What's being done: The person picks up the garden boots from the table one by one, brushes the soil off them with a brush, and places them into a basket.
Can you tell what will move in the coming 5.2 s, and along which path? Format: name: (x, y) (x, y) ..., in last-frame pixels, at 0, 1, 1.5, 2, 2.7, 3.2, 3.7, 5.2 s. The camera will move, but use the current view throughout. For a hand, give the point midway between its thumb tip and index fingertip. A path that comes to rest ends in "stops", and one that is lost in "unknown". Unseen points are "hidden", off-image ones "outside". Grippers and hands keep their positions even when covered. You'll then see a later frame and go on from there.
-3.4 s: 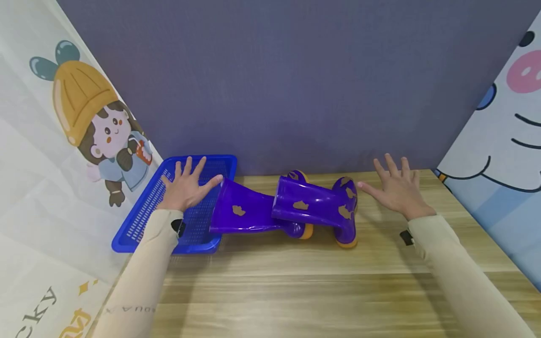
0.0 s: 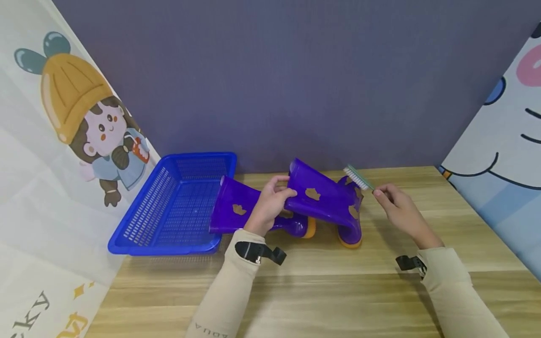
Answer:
green cleaning brush: (363, 183) (348, 186) (338, 193) (332, 204) (339, 198) (347, 196) (336, 197) (358, 189)
right hand: (380, 192) (364, 197) (356, 204) (350, 216) (355, 211) (361, 210) (355, 210) (375, 201)

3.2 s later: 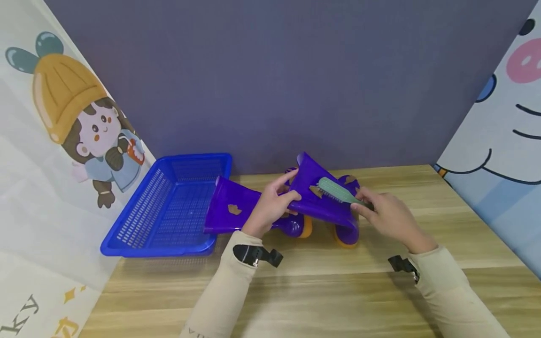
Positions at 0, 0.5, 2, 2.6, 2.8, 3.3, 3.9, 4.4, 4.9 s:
green cleaning brush: (342, 193) (332, 195) (353, 187) (342, 189) (346, 189) (365, 191) (365, 187) (368, 185) (362, 190)
left hand: (302, 183) (301, 182) (301, 182) (302, 183) (302, 183) (301, 182) (300, 182) (293, 181) (288, 182)
right hand: (357, 207) (351, 207) (371, 198) (357, 201) (362, 201) (384, 203) (385, 196) (388, 198) (378, 201)

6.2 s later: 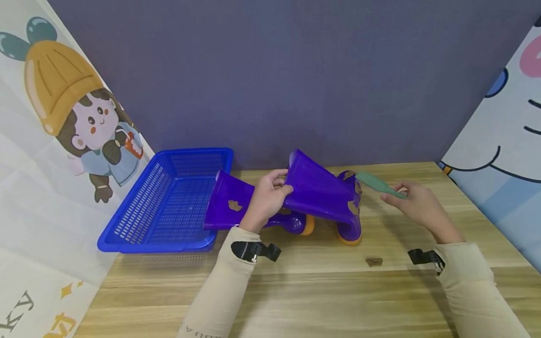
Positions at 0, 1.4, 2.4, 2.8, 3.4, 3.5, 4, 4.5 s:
green cleaning brush: (379, 186) (385, 197) (369, 187) (356, 203) (360, 216) (361, 214) (365, 209) (369, 202)
right hand: (392, 194) (398, 204) (386, 197) (372, 211) (381, 233) (382, 231) (384, 226) (387, 221)

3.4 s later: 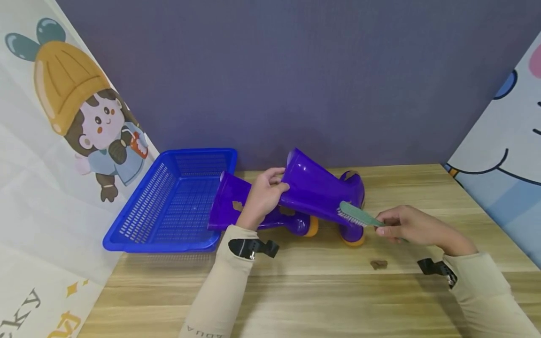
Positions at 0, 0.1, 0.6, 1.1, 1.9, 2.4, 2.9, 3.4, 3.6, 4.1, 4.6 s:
green cleaning brush: (364, 218) (366, 216) (370, 211) (374, 204) (369, 211) (379, 205) (360, 209) (376, 213) (380, 214) (384, 203) (385, 210)
right hand: (386, 236) (387, 234) (389, 229) (392, 224) (389, 228) (400, 223) (381, 227) (396, 233) (402, 232) (405, 222) (407, 228)

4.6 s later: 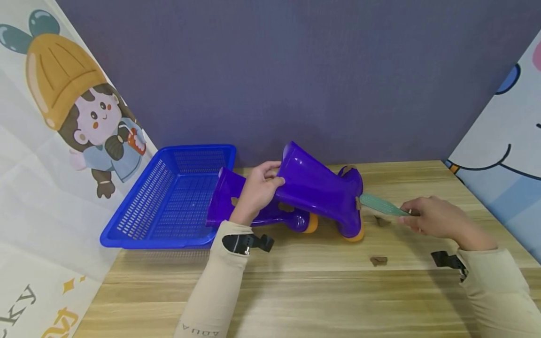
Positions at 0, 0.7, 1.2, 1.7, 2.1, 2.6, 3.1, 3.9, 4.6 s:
green cleaning brush: (385, 207) (403, 196) (409, 193) (415, 189) (420, 187) (419, 181) (405, 181) (357, 169) (368, 171)
left hand: (286, 170) (286, 171) (285, 171) (285, 171) (285, 170) (287, 169) (303, 173) (296, 172) (297, 174)
right hand: (407, 225) (423, 212) unknown

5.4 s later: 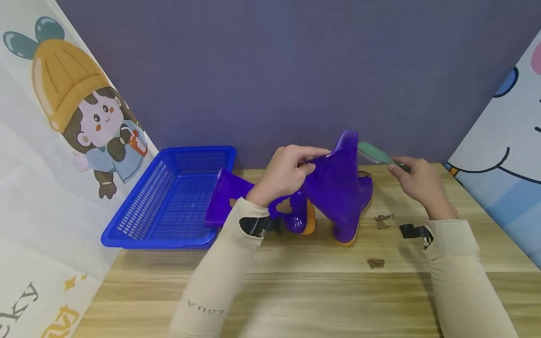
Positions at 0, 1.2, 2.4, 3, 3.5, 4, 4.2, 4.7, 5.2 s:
purple rubber boot with orange sole: (338, 188) (346, 173) stops
green cleaning brush: (380, 157) (393, 159) (392, 161) (391, 169) (385, 185) (385, 185) (387, 184) (395, 181) (386, 185)
left hand: (324, 157) (345, 144) (333, 169) stops
right hand: (396, 160) (408, 162) (405, 163) (402, 170) (399, 188) (402, 189) (404, 189) (412, 188) (400, 187)

